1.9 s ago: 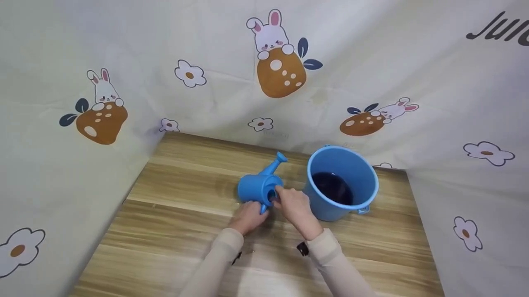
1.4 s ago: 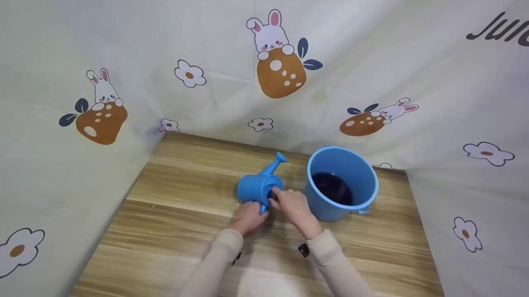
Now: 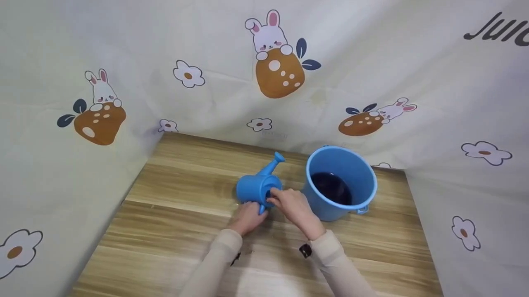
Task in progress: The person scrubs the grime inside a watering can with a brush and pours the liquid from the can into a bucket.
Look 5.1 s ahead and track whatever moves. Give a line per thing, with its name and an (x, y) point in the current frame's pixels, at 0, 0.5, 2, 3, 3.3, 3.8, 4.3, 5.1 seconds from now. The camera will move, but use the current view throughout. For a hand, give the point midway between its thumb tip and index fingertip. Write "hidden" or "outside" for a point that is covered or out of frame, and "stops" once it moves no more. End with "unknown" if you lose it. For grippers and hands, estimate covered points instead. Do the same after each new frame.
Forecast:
brown scrub brush: (269, 195) (269, 195) (276, 194) (299, 206) (292, 210) (285, 201) stops
right hand: (268, 202) (266, 204) (282, 197) (310, 213) (298, 219) (285, 218) (288, 214) (339, 183)

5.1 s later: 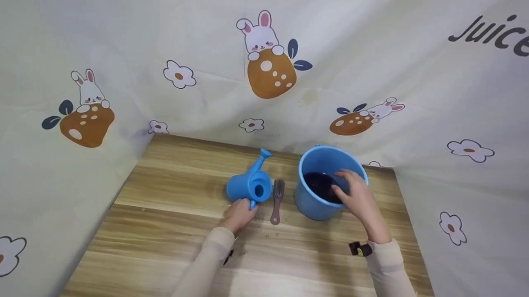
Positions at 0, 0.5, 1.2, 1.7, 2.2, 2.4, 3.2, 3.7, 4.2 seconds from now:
blue watering can: (248, 186) (248, 187) (260, 176) (287, 149) (309, 137) (316, 135) (326, 130) (328, 131) (332, 133)
left hand: (250, 212) (251, 213) (256, 201) (279, 179) (297, 168) (301, 165) (308, 158) stops
right hand: (331, 182) (349, 183) stops

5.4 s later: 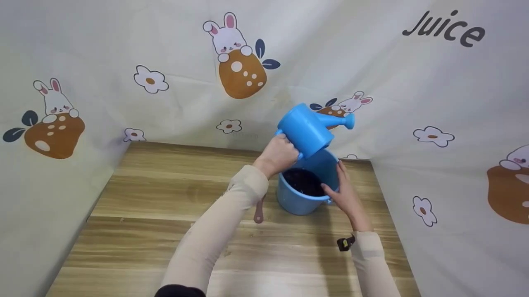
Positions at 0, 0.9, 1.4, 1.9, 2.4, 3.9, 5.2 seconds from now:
blue watering can: (305, 130) (296, 132) (286, 134) (277, 130) (257, 137) (221, 184) (211, 187)
left hand: (289, 159) (285, 161) (281, 160) (275, 149) (256, 151) (213, 196) (205, 209)

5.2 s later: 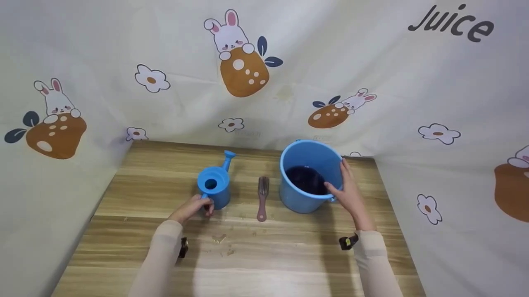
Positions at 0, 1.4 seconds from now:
left hand: (208, 208) (193, 197)

